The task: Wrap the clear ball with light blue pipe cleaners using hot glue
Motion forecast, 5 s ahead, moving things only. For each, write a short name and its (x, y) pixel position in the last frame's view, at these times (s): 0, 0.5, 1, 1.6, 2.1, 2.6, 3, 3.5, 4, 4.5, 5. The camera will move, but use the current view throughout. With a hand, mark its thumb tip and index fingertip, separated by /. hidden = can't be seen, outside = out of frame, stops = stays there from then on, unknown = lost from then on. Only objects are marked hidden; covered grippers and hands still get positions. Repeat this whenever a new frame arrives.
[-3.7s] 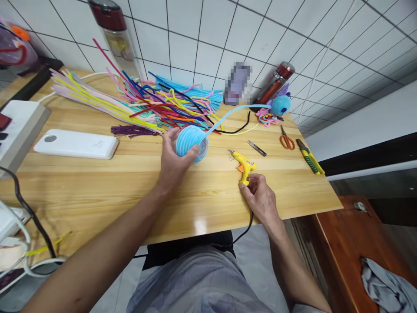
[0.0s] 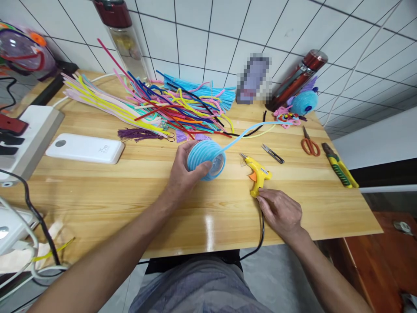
clear ball wrapped in light blue pipe cleaner: (207, 160) (203, 157) (201, 154) (188, 145) (193, 148) (204, 154) (204, 157) (206, 157) stops
yellow hot glue gun: (257, 173) (257, 173) (255, 172) (279, 173) (248, 175) (249, 180) (251, 187) stops
left hand: (212, 161)/(197, 144) (208, 157)/(192, 142) (206, 157)/(188, 138) (193, 147)/(174, 130) (198, 150)/(179, 133) (207, 156)/(194, 139) (205, 157)/(196, 142) (200, 154)/(198, 142) (205, 157)/(196, 144) (209, 160)/(196, 146) (209, 161)/(197, 148)
right hand: (259, 196)/(255, 197) (273, 164)/(278, 176) (253, 182)/(261, 192) (273, 187)/(268, 181) (255, 186)/(256, 171) (207, 170)/(224, 141) (199, 175)/(211, 146) (203, 172)/(209, 148) (203, 174)/(206, 151) (205, 174)/(208, 152) (205, 176)/(206, 156)

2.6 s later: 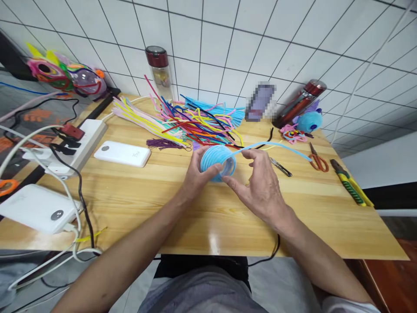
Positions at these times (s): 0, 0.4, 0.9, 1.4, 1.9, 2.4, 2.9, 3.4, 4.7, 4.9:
clear ball wrapped in light blue pipe cleaner: (218, 163) (219, 164) (221, 165) (220, 166) (221, 167) (220, 168) (220, 170) (220, 169) (223, 171) (222, 172)
left hand: (221, 164)/(210, 149) (220, 164)/(211, 152) (217, 161)/(214, 152) (220, 164)/(211, 154) (223, 166)/(211, 155) (224, 168)/(212, 157) (227, 170)/(211, 155) (227, 173)/(214, 152) (229, 173)/(220, 154) (230, 176)/(220, 154)
right hand: (222, 175)/(237, 152) (214, 180)/(226, 155) (218, 177)/(224, 157) (217, 179)/(222, 159) (219, 179)/(223, 160) (219, 181)/(221, 163) (224, 178)/(225, 160) (237, 166)/(232, 165) (237, 166)/(238, 171) (236, 167)/(237, 173)

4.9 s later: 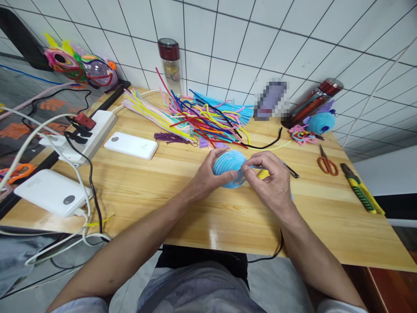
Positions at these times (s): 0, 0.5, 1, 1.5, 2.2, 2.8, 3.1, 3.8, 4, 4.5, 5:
clear ball wrapped in light blue pipe cleaner: (230, 169) (230, 169) (228, 170) (228, 167) (229, 162) (229, 162) (227, 160) (225, 166) (225, 166) (223, 170) (222, 173)
yellow hot glue gun: (263, 175) (263, 175) (263, 175) (263, 175) (264, 183) (299, 180) (288, 176) (281, 165) (274, 169) (267, 174) (262, 178)
left hand: (238, 173)/(228, 151) (234, 167)/(227, 151) (237, 172)/(227, 152) (233, 165)/(225, 153) (226, 157)/(221, 150) (220, 153)/(221, 150) (224, 156)/(222, 146) (229, 165)/(221, 151) (223, 158)/(223, 150) (222, 160)/(228, 155) (225, 157)/(226, 160)
right hand: (245, 164)/(245, 170) (245, 166)/(246, 172) (242, 167)/(243, 172) (245, 167)/(246, 162) (262, 192)/(268, 181) (287, 191)/(288, 179) (284, 193)/(274, 177) (284, 176)/(267, 177) (276, 180)/(260, 182) (269, 184)/(258, 189) (267, 186)/(252, 194)

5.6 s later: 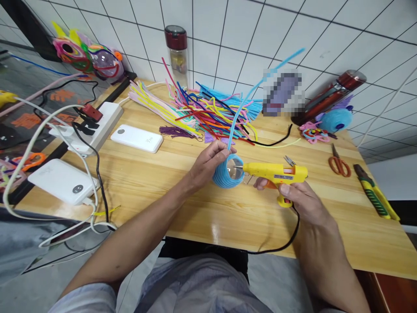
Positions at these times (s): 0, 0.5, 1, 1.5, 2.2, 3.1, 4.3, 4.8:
left hand: (233, 149)/(231, 155) (232, 151)/(232, 155) (233, 153)/(230, 158) (232, 152)/(229, 157) (233, 153)/(229, 158) (233, 153)/(229, 158) (236, 154)/(230, 160) (236, 159)/(240, 156)
right hand: (278, 184)/(260, 186) (272, 186)/(258, 189) (271, 184)/(258, 190) (271, 184)/(260, 191) (271, 183)/(261, 189) (271, 184)/(262, 191) (278, 191)/(279, 176) (228, 190)/(238, 149)

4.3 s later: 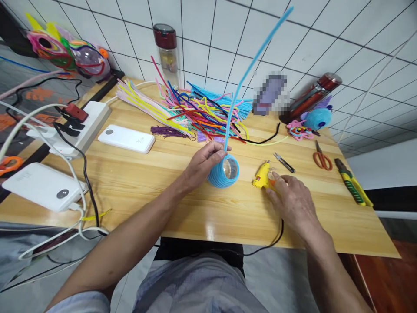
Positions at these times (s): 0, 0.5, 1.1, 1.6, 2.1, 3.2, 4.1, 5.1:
clear ball wrapped in light blue pipe cleaner: (223, 170) (226, 168) (230, 164) (232, 165) (234, 166) (231, 169) stops
yellow hot glue gun: (263, 177) (278, 193) stops
left hand: (228, 151)/(222, 157) (228, 156)/(232, 154) (237, 169)/(228, 146) (241, 179)/(232, 145) (243, 179)/(233, 146) (238, 172)/(229, 153) (241, 180)/(230, 153) (238, 176)/(229, 156)
right hand: (269, 185)/(269, 172) (222, 187)/(230, 146) (221, 180)/(243, 140) (242, 161)/(242, 152) (243, 161)/(248, 163) (238, 165)/(241, 163) stops

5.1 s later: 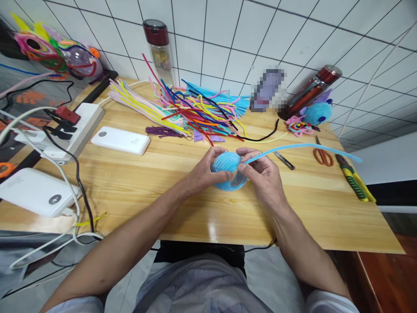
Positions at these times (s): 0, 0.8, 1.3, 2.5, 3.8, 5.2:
left hand: (235, 176)/(226, 155) (234, 169)/(229, 155) (226, 155)/(223, 144) (228, 176)/(226, 180) (231, 173)/(232, 155) (233, 179)/(229, 155)

